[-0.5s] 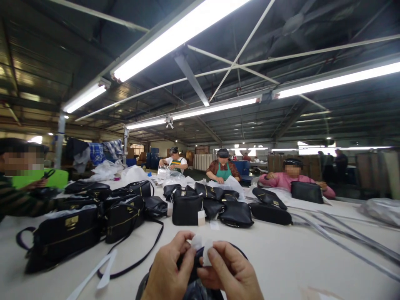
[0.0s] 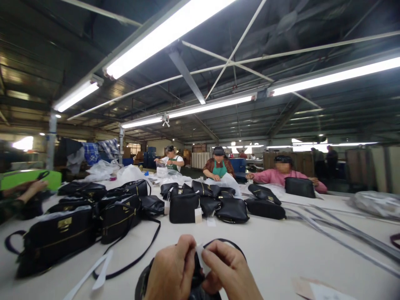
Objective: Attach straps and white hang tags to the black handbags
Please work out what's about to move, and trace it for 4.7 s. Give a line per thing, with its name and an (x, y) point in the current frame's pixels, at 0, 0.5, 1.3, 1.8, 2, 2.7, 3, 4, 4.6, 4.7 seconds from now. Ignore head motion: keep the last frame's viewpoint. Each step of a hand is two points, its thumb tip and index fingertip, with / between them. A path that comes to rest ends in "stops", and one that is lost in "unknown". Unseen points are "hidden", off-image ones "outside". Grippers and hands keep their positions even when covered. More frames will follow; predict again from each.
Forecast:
black handbag with strap: (195, 285) (194, 284) (199, 299) (192, 278) (194, 273) (193, 286) (187, 293) outside outside outside
white serrated plastic tie: (202, 257) (201, 256) (212, 271) (210, 262) (205, 247) (182, 241) (181, 235) (176, 229) (176, 214) (184, 241)
left hand: (190, 251)/(195, 255) (187, 260)/(196, 262) (199, 266)/(207, 276) (196, 263)/(201, 261) (195, 259)/(200, 263) (184, 279)/(189, 270) (183, 277)/(193, 260) (170, 261)/(179, 254) (175, 249)/(184, 233) (179, 286)/(191, 260)
right hand: (198, 249)/(205, 264) (197, 247)/(203, 253) (211, 241)/(215, 260) (210, 236)/(214, 251) (204, 217)/(209, 233) (195, 174)/(198, 182) (169, 221)/(173, 236) (193, 244)/(205, 254) (195, 288)/(185, 282) (190, 295)/(185, 287)

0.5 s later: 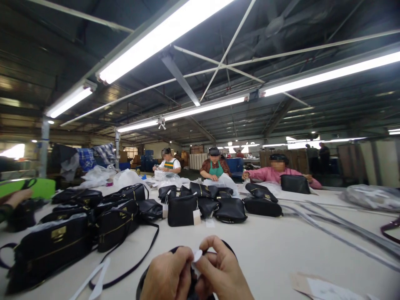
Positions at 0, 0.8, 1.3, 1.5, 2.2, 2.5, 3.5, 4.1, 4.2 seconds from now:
black handbag with strap: (191, 287) outside (188, 281) (190, 276) (190, 290) (183, 296) outside outside outside
white serrated plastic tie: (197, 258) (208, 273) (206, 264) (201, 249) (179, 244) (176, 237) (172, 232) (172, 217) (180, 244)
left hand: (184, 263)/(192, 265) (195, 268)/(203, 278) (193, 265)/(197, 263) (192, 261)/(197, 265) (181, 282)/(186, 274) (179, 281)/(189, 262) (166, 265)/(176, 257) (170, 252)/(179, 235) (175, 290)/(187, 263)
right hand: (193, 249)/(199, 255) (206, 242)/(211, 261) (205, 237)/(210, 252) (199, 219)/(205, 234) (189, 176)/(192, 183) (163, 224)/(168, 240) (189, 246)/(202, 256) (192, 292)/(183, 285) (188, 298)/(183, 291)

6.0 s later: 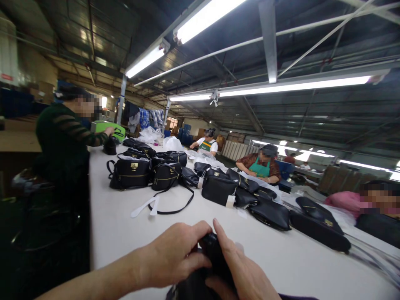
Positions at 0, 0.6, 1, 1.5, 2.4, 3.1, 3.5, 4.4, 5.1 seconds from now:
black handbag with strap: (203, 277) (223, 281) (217, 276) (223, 282) outside outside outside outside outside
white serrated plastic tie: hidden (258, 255) (261, 261) (258, 265) (272, 287) (267, 288) (271, 280) (272, 255) (273, 284)
left hand: (205, 263)/(210, 249) (213, 296)/(219, 284) (204, 280)/(211, 283) outside outside outside outside/(270, 279) (275, 276)/(269, 272) (282, 298)/(285, 294)
right hand: (216, 276)/(214, 224) (233, 282)/(211, 262) (229, 287)/(216, 279) (226, 289)/(226, 293) outside outside outside outside (299, 286)/(294, 297)

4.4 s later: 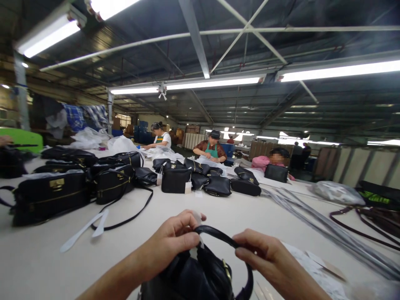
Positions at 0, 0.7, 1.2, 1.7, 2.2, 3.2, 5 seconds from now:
black handbag with strap: (191, 277) (193, 279) (186, 280) (192, 279) (190, 282) (178, 278) (167, 268)
white serrated plastic tie: (198, 227) (197, 251) (196, 243) (195, 249) (197, 253) (179, 251) (171, 250)
left hand: (199, 243)/(196, 242) (203, 258)/(204, 254) (201, 269)/(203, 242) (208, 271)/(206, 265) (209, 265)/(213, 222) (194, 220)/(199, 225) (183, 244)/(184, 243)
right hand: (233, 249)/(234, 256) (213, 242)/(213, 251) (200, 250)/(205, 255) (211, 238)/(214, 249) (203, 220)/(207, 230) (215, 284)/(212, 275) unknown

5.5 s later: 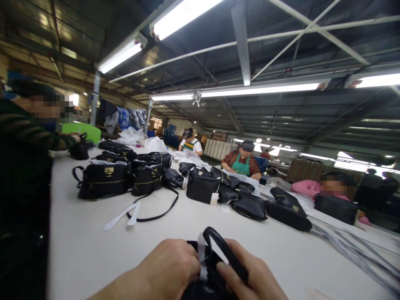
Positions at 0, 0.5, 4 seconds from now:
black handbag with strap: (206, 282) (199, 291) (219, 295)
white serrated plastic tie: (202, 255) (195, 262) hidden
left hand: (194, 274)/(199, 294) (193, 273)/(190, 270) unknown
right hand: (217, 263)/(210, 248) (210, 264)/(200, 270) outside/(245, 291)

